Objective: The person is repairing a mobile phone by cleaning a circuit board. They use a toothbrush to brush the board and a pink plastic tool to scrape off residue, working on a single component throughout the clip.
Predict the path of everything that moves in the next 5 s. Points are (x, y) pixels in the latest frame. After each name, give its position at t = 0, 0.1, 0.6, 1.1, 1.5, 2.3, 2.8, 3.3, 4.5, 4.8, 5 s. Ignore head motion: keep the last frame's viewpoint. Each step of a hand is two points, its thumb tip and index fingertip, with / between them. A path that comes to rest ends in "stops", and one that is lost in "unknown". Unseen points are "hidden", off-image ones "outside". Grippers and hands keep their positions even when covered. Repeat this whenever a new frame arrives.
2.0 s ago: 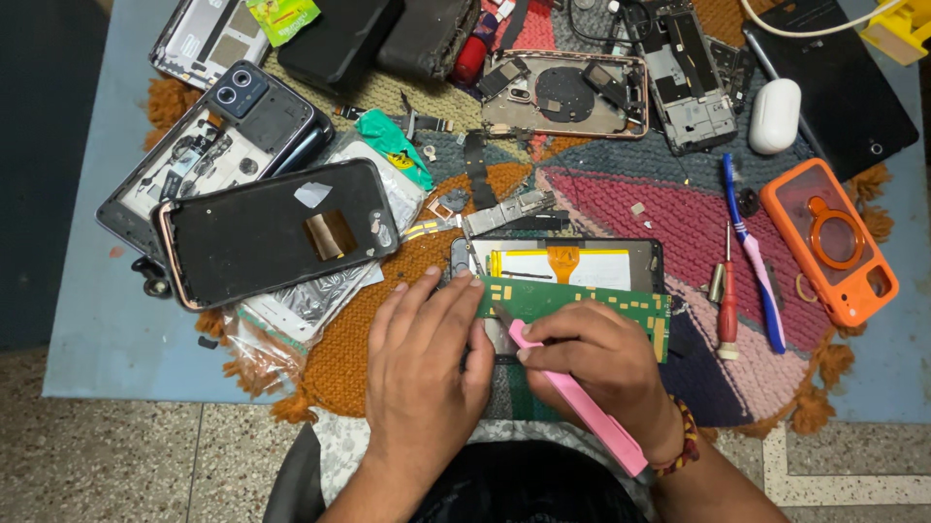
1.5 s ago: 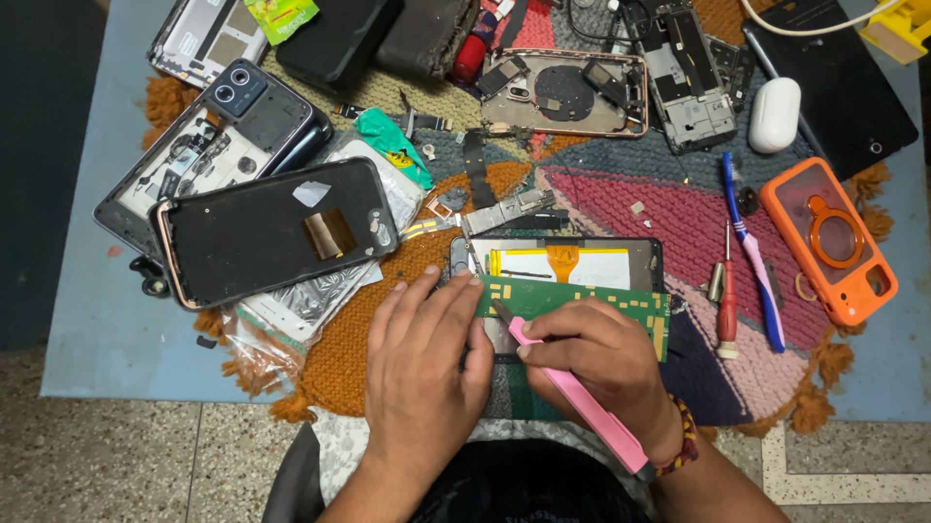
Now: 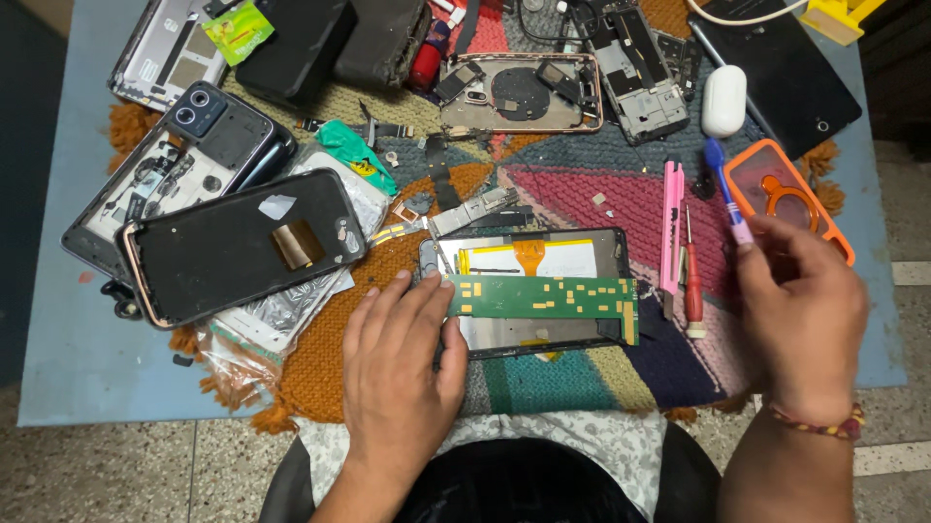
blue and pink toothbrush: (745, 240) (752, 239) (555, 358) (526, 343) (529, 354) (541, 362) (535, 360) (523, 347) stops
right hand: (747, 248)/(757, 231) (754, 248)/(762, 229) (586, 400)/(555, 353) (561, 389)/(523, 343) (565, 385)/(521, 342) (575, 406)/(530, 355) (570, 405)/(526, 353) (553, 385)/(515, 342) (555, 390)/(516, 336) (542, 387)/(513, 339) (542, 383)/(508, 336)

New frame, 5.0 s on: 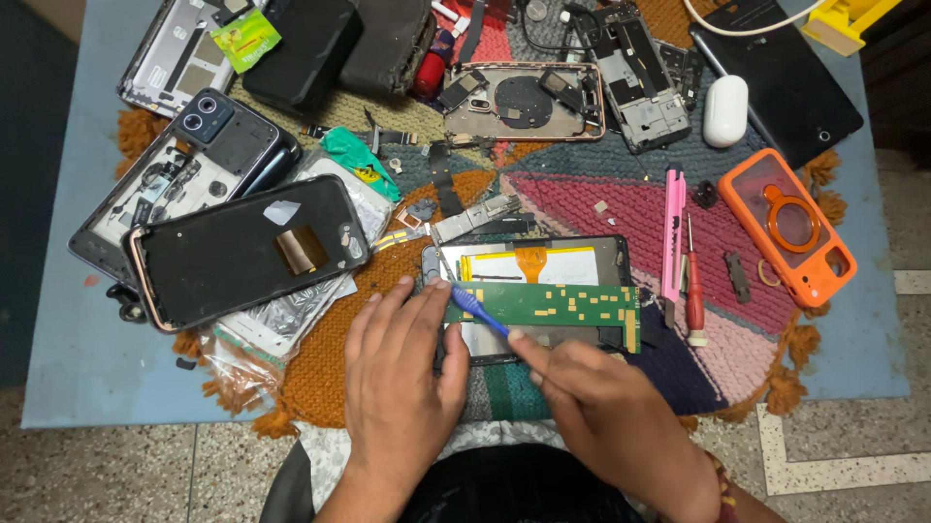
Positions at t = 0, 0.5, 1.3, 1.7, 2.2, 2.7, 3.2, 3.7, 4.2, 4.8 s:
blue and pink toothbrush: (522, 343) (530, 334) (528, 340) (531, 336) (531, 341) (535, 348) (529, 352) (654, 303) (711, 268) (708, 258)
right hand: (545, 385)/(511, 338) (553, 379)/(520, 334) (551, 377)/(519, 332) (551, 381)/(517, 335) (551, 381)/(520, 334) (553, 386)/(522, 339) (546, 391)/(519, 345) (651, 333)/(655, 278) (707, 296)/(729, 255) (683, 297)/(702, 263)

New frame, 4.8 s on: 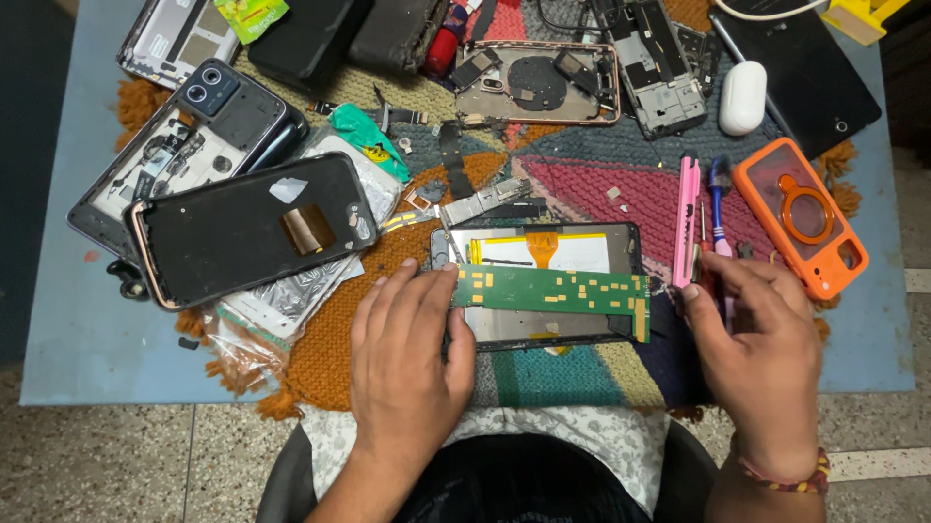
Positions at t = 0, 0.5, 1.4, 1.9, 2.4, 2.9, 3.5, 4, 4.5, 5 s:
green circuit board: (551, 291) (549, 290) (551, 293) (557, 298) (560, 296) (560, 303) (557, 312) (555, 314) (559, 316) (545, 318)
left hand: (455, 315)/(446, 269) (457, 315)/(445, 268) (458, 316)/(446, 264) (458, 316)/(447, 266) (457, 315)/(446, 271) (455, 316)/(447, 292) (458, 344)/(457, 322) (475, 353)/(475, 319) (475, 353)/(477, 323) (468, 384)/(454, 343)
right hand: (689, 290)/(711, 256) (671, 299)/(692, 266) (621, 321)/(639, 276) (647, 312)/(671, 276) (663, 309)/(684, 275) (671, 318)/(716, 283) (653, 324)/(653, 316) (654, 325)/(648, 310) (714, 273)/(726, 255) (725, 283)/(736, 258)

